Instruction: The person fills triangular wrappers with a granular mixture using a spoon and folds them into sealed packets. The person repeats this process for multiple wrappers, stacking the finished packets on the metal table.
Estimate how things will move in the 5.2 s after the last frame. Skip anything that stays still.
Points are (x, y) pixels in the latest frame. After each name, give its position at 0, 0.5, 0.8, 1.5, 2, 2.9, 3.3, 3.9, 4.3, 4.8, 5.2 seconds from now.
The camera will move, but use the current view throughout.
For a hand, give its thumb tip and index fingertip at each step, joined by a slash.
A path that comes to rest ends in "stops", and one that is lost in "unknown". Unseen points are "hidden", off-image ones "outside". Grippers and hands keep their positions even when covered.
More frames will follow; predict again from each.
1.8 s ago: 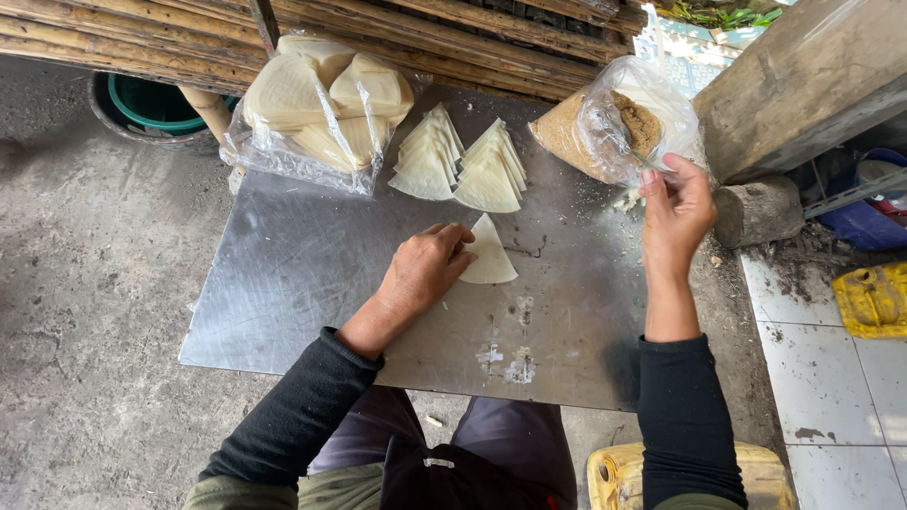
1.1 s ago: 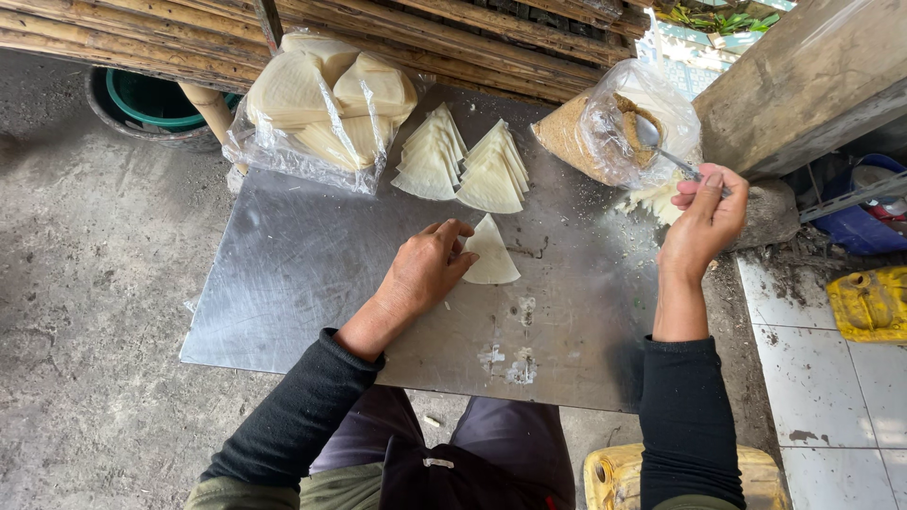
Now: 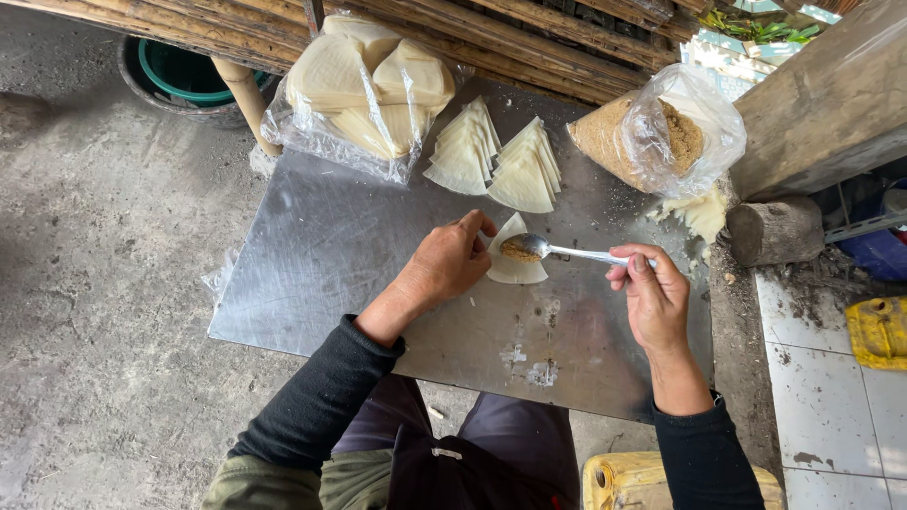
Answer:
metal spoon: (572, 252) (560, 254) (574, 250) (714, 197) (684, 177) stops
left hand: (479, 252)/(487, 231) (479, 253)/(486, 235) (482, 252)/(486, 237) (483, 250)/(489, 233) (492, 248)/(492, 231) (497, 258)/(500, 238) (499, 258)/(500, 244) (503, 267)/(506, 259) (504, 284)/(507, 263) (505, 269)/(504, 257) (495, 266)/(506, 255)
right hand: (639, 258)/(621, 252) (624, 269)/(608, 263) (632, 255)/(615, 249) (799, 232)/(780, 233) (718, 178)/(759, 159) (526, 272)/(519, 265) (521, 271)/(521, 262) (519, 287)/(517, 272) (524, 280)/(518, 269) (517, 280)/(520, 262) (526, 267)/(525, 261)

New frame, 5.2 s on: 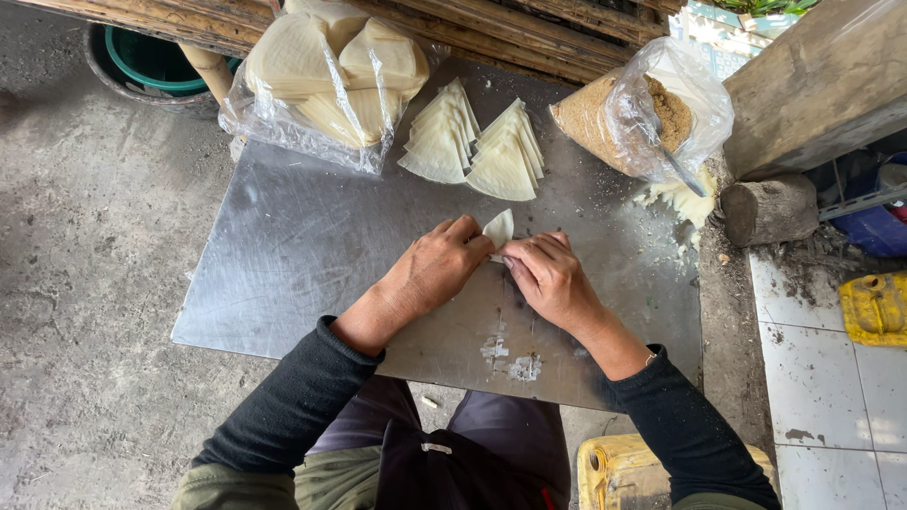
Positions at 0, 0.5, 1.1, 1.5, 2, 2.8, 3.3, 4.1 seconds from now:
left hand: (477, 258)/(488, 247) (491, 249)/(488, 228) (489, 255)/(487, 246) (490, 247)/(486, 230) (491, 238)/(489, 230) (495, 238)/(492, 228) (495, 223)/(493, 216) (485, 234)/(492, 218)
right hand: (509, 258)/(507, 252) (508, 255)/(512, 241) (503, 255)/(507, 248) (505, 252)/(509, 246) (504, 251)/(509, 245) (511, 235)/(512, 226) (517, 234)/(515, 226) (500, 260)/(506, 215)

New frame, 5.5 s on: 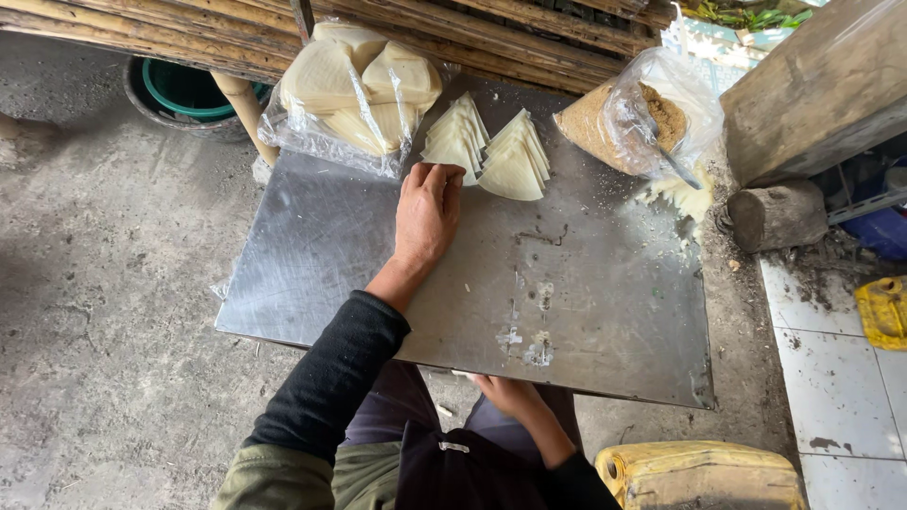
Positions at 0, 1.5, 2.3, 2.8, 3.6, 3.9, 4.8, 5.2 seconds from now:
metal spoon: (665, 156) (665, 156) (665, 156) (665, 140) (711, 146) (704, 153) (554, 235) (558, 233)
pale triangular wrapper: hidden (561, 153) (517, 232) (508, 230) stops
left hand: (458, 178)/(458, 171) (489, 207)/(483, 178) (490, 232)/(481, 216) (481, 230)/(473, 213) stops
right hand: (473, 375)/(479, 364) (580, 147)/(576, 149) (577, 191)/(588, 180) (675, 151)/(688, 142) (750, 161)/(739, 155) (761, 175)/(748, 172) (601, 254)/(592, 247) (604, 253)/(595, 247)

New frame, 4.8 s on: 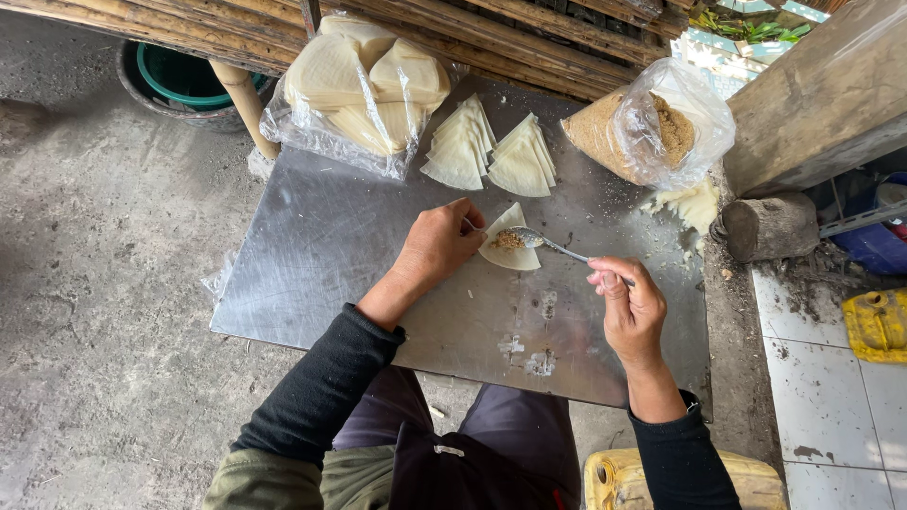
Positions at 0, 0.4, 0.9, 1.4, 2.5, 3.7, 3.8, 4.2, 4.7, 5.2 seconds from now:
metal spoon: (561, 249) (565, 247) (722, 185) (679, 172) stops
left hand: (481, 236)/(475, 225) (481, 236)/(476, 224) (481, 227)/(477, 220) (487, 234)/(486, 218) (497, 248)/(492, 240) (500, 270)/(495, 253) (499, 259)/(495, 248) (496, 255)/(498, 247) (501, 237)/(503, 220) (504, 246)/(500, 237)
right hand: (607, 270)/(597, 262) (609, 269)/(600, 261) (791, 213)/(773, 212) (738, 179)/(793, 153) (529, 250)/(523, 242) (518, 261)/(517, 250) (516, 267)/(516, 249) (520, 255)/(517, 248) (523, 243)/(526, 233) (515, 247)/(515, 240)

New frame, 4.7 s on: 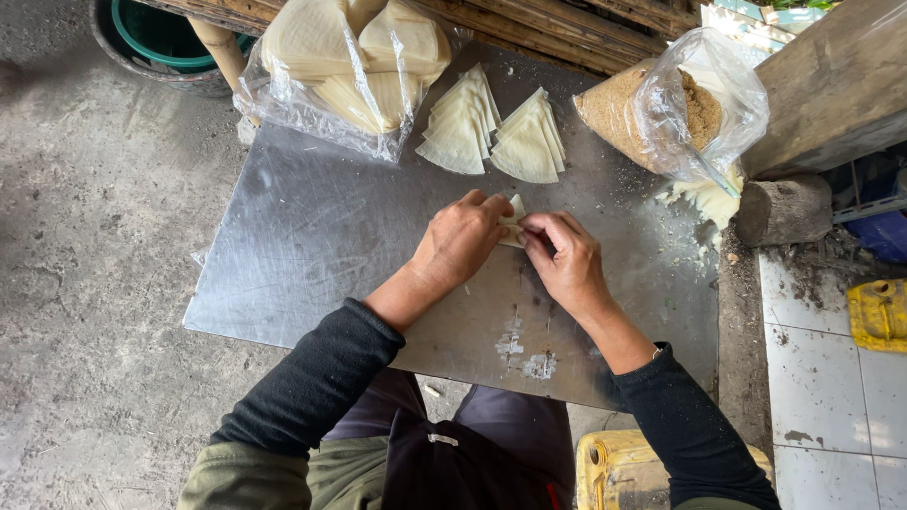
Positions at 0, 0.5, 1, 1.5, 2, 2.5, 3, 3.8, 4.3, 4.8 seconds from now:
pale triangular wrapper: (513, 224) (512, 217) (512, 219) (509, 213) (507, 210) (508, 210) (507, 224) (508, 216) (489, 493) hidden
left hand: (501, 229)/(504, 211) (504, 239)/(500, 229) (503, 228)/(499, 219) (497, 218)/(491, 211) (498, 215)/(494, 207) (494, 207)/(500, 198) (492, 230)/(492, 221) (490, 219)/(495, 204) (462, 166)/(463, 155) (426, 166)/(409, 144)
right hand: (524, 236)/(528, 225) (516, 239)/(516, 232) (514, 238)/(518, 230) (512, 228)/(515, 221) (515, 221)/(517, 214) (521, 215)/(522, 207) (514, 236)/(514, 227) (513, 227)/(513, 210) (504, 497)/(493, 481) (463, 359)/(465, 342)

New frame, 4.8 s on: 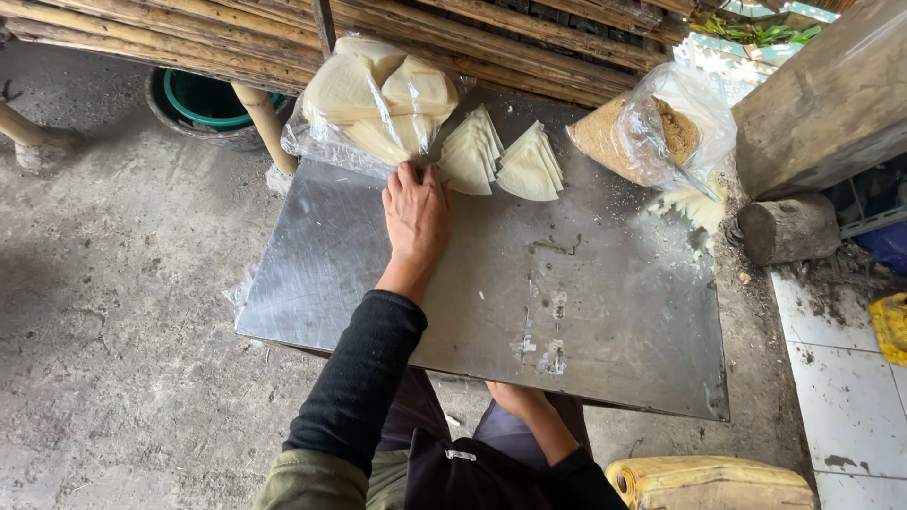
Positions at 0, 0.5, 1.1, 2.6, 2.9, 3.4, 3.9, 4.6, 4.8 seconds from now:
metal spoon: (682, 171) (682, 171) (682, 171) (682, 171) (695, 168) (687, 158) (739, 168) (594, 226) (573, 233)
pale triangular wrapper: hidden hidden (466, 152) (529, 229) (524, 229) stops
left hand: (446, 186)/(430, 167) (445, 170)/(439, 164) (457, 170)/(445, 146) (509, 235)/(503, 213) (496, 224)/(496, 213) (493, 220)/(494, 209) (498, 230)/(495, 209) (489, 223)/(489, 210) (491, 225)/(491, 210)
right hand: (481, 370)/(482, 354) (485, 408)/(472, 389) (471, 191)/(471, 171) (690, 187)/(728, 176) (702, 173)/(718, 168) (707, 175)/(697, 167) (774, 184)/(758, 175) (634, 231)/(615, 229) (607, 254)/(592, 246)

